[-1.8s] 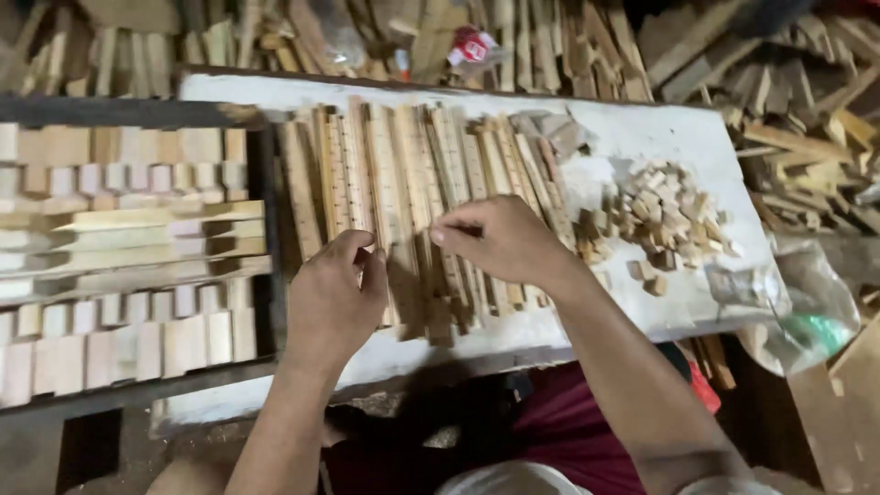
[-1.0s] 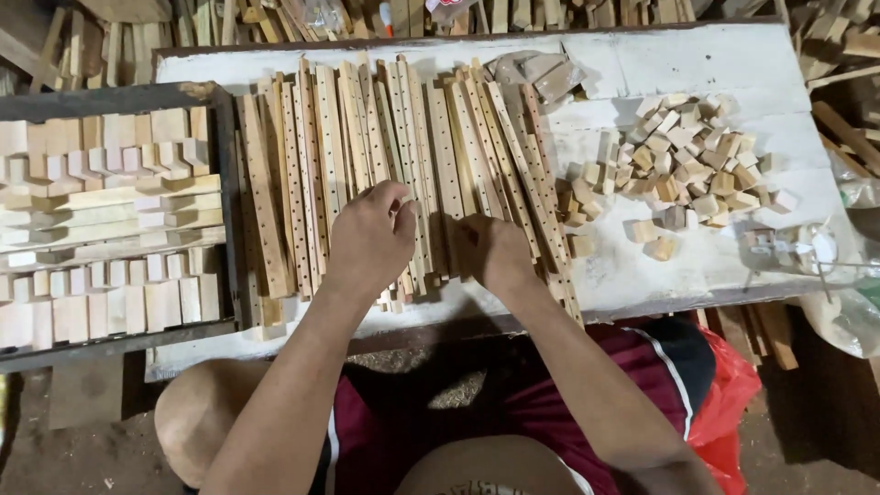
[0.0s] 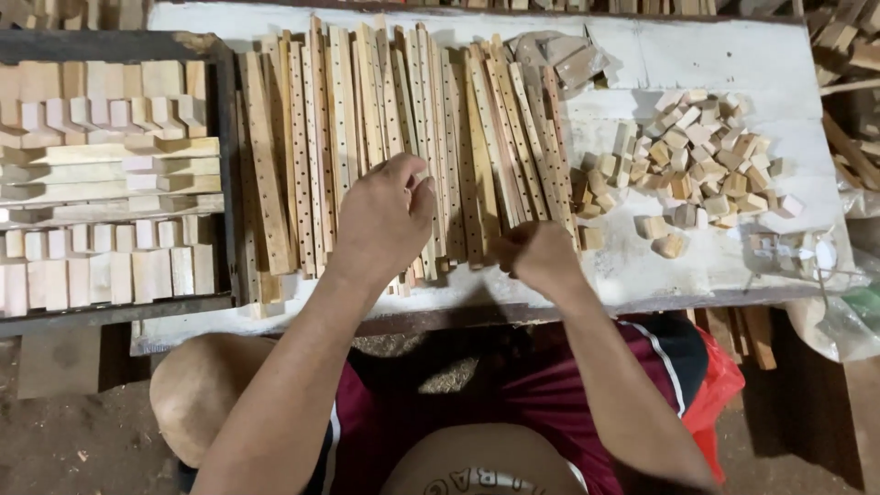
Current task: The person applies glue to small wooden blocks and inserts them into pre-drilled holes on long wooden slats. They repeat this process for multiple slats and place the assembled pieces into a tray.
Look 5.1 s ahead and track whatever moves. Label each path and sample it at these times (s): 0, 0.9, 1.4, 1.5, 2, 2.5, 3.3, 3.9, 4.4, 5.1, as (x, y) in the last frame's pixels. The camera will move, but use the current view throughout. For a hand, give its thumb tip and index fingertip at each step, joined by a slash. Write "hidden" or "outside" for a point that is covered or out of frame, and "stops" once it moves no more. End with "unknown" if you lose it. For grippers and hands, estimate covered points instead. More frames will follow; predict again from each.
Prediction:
yellowish drilled wooden slat: (483, 172) (486, 192) (509, 200) (505, 196) (495, 198) stops
small pale wooden block: (652, 227) (652, 227) (652, 227) (652, 227) (652, 227) (614, 261) (581, 219) (621, 244) (678, 255) (696, 257)
thin glue applicator stick: (822, 282) (822, 282) (822, 282) (822, 282) (822, 282) (822, 282) (822, 282) (822, 282) (809, 274) (869, 271)
left hand: (430, 188)/(430, 182) (466, 200)/(462, 194) (484, 206)/(475, 195) (489, 207)/(480, 196) (584, 251)/(576, 240) (651, 239)/(618, 219) (590, 230)/(591, 208) (630, 248)/(628, 229) (692, 260)/(691, 241) (713, 263)/(713, 246)
right hand: (491, 249)/(497, 255) (504, 293)/(487, 297) (518, 300)/(510, 291) (521, 310)/(521, 302) (666, 253)/(674, 244) (607, 257)/(624, 238) (610, 267)/(604, 235) (651, 277)/(662, 243) (794, 285)/(819, 279) (873, 295)/(849, 293)

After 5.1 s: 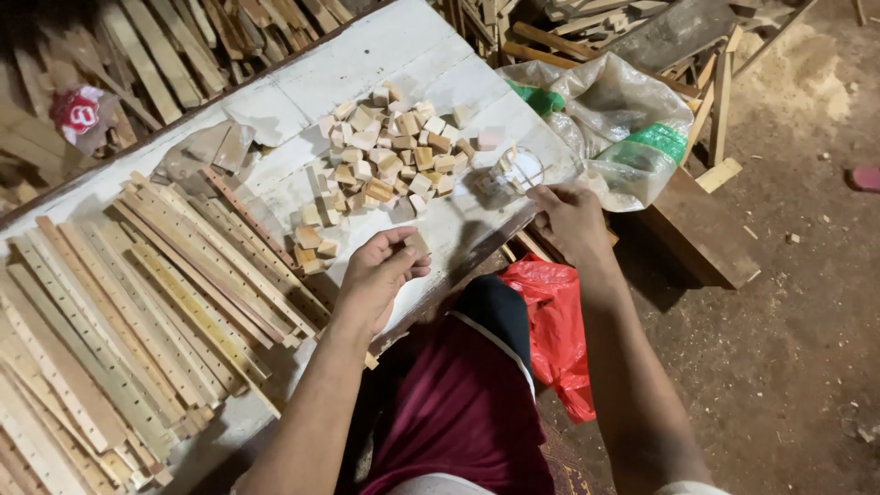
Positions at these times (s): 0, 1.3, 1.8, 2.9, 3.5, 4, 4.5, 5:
small pale wooden block: (414, 246) (393, 256) hidden (358, 287) (363, 286) (393, 265) (462, 224) (428, 234)
thin glue applicator stick: (524, 176) (437, 263) (462, 252) (398, 289) (398, 289) (470, 246) (523, 179) (523, 192)
left hand: (411, 252)/(412, 232) (388, 264)/(392, 233) (425, 286)/(430, 273) (364, 314)/(356, 274) (367, 314)/(359, 270) (398, 288)/(389, 250) (465, 244)/(455, 211) (432, 251)/(420, 217)
right hand: (540, 192)/(533, 197) (444, 276)/(442, 264) (473, 267)/(467, 259) (414, 295)/(413, 287) (409, 307)/(409, 290) (460, 252)/(460, 239) (522, 192)/(541, 193) (441, 239)/(438, 256)

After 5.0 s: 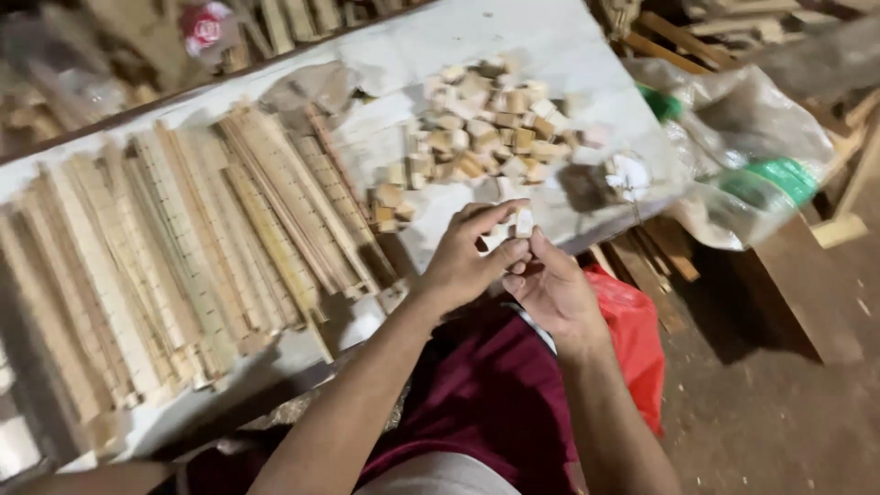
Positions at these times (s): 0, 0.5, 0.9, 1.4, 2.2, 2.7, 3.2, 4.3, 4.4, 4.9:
yellowish drilled wooden slat: (280, 264) (280, 264) (280, 260) (351, 254) (438, 325) (444, 329) (445, 328) (443, 331) (442, 332) (430, 333)
small pale wooden block: (521, 223) (417, 224) (401, 240) (430, 255) (474, 289) (469, 295) (438, 308) (445, 298) (443, 300) (418, 312)
left hand: (524, 242)/(519, 202) (318, 256)/(271, 258) (293, 269)/(288, 283) (385, 294)/(383, 281) (425, 333)/(416, 332) (445, 325)/(440, 305) (446, 321)/(439, 288) (443, 341)/(430, 311) (451, 341)/(430, 312) (437, 322)/(430, 292)
right hand: (533, 231)/(525, 248) (430, 232)/(429, 248) (414, 244)/(415, 259) (435, 267)/(450, 258) (480, 293)/(480, 301) (471, 301)/(478, 300) (446, 322)/(457, 316) (432, 318)/(446, 299) (427, 319)/(442, 297) (422, 324)/(426, 319)

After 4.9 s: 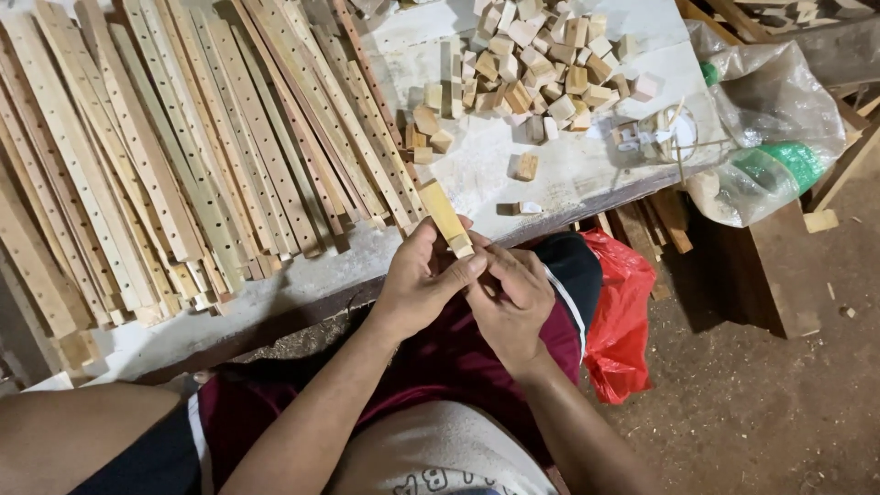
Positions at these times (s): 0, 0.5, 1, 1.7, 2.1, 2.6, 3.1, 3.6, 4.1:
yellowish drilled wooden slat: (474, 268) (473, 271) (470, 272) (468, 268) (425, 220) (383, 282) (407, 211) (478, 274) (473, 279)
small pale wooden block: (461, 246) (459, 247) (455, 245) (451, 244) (415, 209) (311, 274) (433, 323) (511, 342) (500, 343)
small pinkish wooden block: (518, 208) (518, 208) (518, 208) (518, 208) (518, 208) (518, 208) (518, 208) (573, 225) (492, 260)
left hand: (483, 258)/(471, 227) (477, 258)/(467, 231) (476, 257)/(466, 228) (470, 254)/(460, 229) (439, 220)/(428, 195) (433, 294)/(448, 238) (432, 227)/(423, 195) (475, 264)/(468, 242) (478, 277)/(460, 217)
right hand: (464, 259)/(471, 253) (461, 260)/(471, 252) (457, 258)/(465, 250) (456, 259)/(461, 256) (449, 282)/(476, 243) (453, 319)/(491, 324) (525, 231)/(539, 183) (565, 233)/(578, 217) (487, 273)/(501, 258)

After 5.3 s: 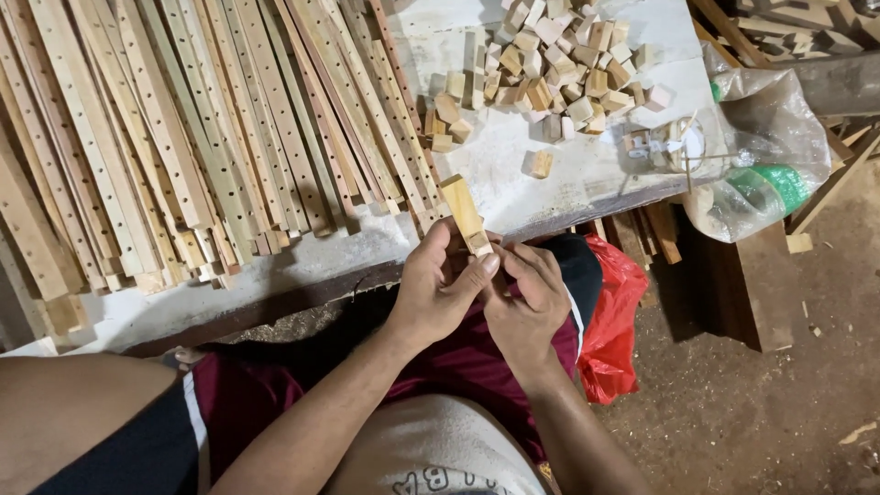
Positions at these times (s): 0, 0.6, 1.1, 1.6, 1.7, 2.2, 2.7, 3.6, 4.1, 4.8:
yellowish drilled wooden slat: (491, 268) (473, 246) (447, 244) (456, 234) (453, 236) (456, 248) (453, 228) (445, 240) stops
small pale wooden block: hidden hidden hidden hidden hidden hidden hidden (490, 290) (489, 295) (480, 333)
small pinkish wooden block: (480, 245) (461, 222) (434, 224) (448, 214) (438, 215) (442, 227) (460, 219) (438, 234) stops
left hand: (492, 256)/(484, 221) (487, 233)/(473, 186) (453, 246)/(444, 190) (476, 244)/(444, 184) (464, 236)/(444, 190) (465, 244)/(454, 192) (428, 202)/(442, 177) (472, 263)/(458, 201) (468, 261)/(457, 205) (465, 253)/(454, 203)
right hand: (486, 254)/(493, 249) (467, 232)/(480, 221) (444, 236)/(458, 224) (451, 234)/(464, 216) (449, 227)/(458, 218) (452, 234)/(460, 231) (445, 236)/(457, 213) (456, 243)/(456, 237) (449, 245)/(459, 243) (442, 241)/(451, 239)

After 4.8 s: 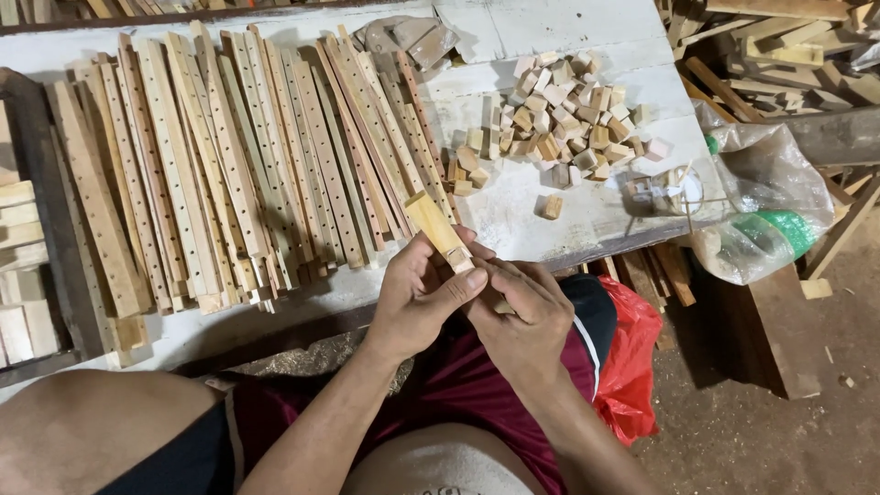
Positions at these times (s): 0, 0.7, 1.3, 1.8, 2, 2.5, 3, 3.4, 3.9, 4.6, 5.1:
yellowish drilled wooden slat: (465, 265) (461, 300) (455, 288) (459, 289) (460, 289) (460, 290) (433, 294) (382, 285) (191, 278) outside outside
small pale wooden block: (501, 349) (493, 382) (488, 368) (497, 373) (497, 373) (494, 373) (467, 372) (411, 366) (272, 340) outside outside
small pinkish wooden block: (459, 261) (442, 243) (437, 243) (439, 244) (440, 246) (441, 248) (409, 237) (357, 213) (115, 218) outside outside
left hand: (488, 276)/(478, 235) (419, 226)/(446, 214) (438, 239)/(434, 212) (445, 244)/(440, 212) (447, 245)/(444, 212) (451, 248)/(446, 217) (408, 223)/(404, 211) (361, 266)/(362, 236) (148, 259)/(150, 252) outside outside
right hand: (468, 266)/(475, 265) (468, 293)/(466, 311) (455, 284)/(475, 256) (457, 259)/(460, 264) (454, 257)/(461, 270) (449, 263)/(466, 272) (441, 295)/(439, 297) (387, 285)/(388, 290) (213, 326)/(234, 294) outside outside

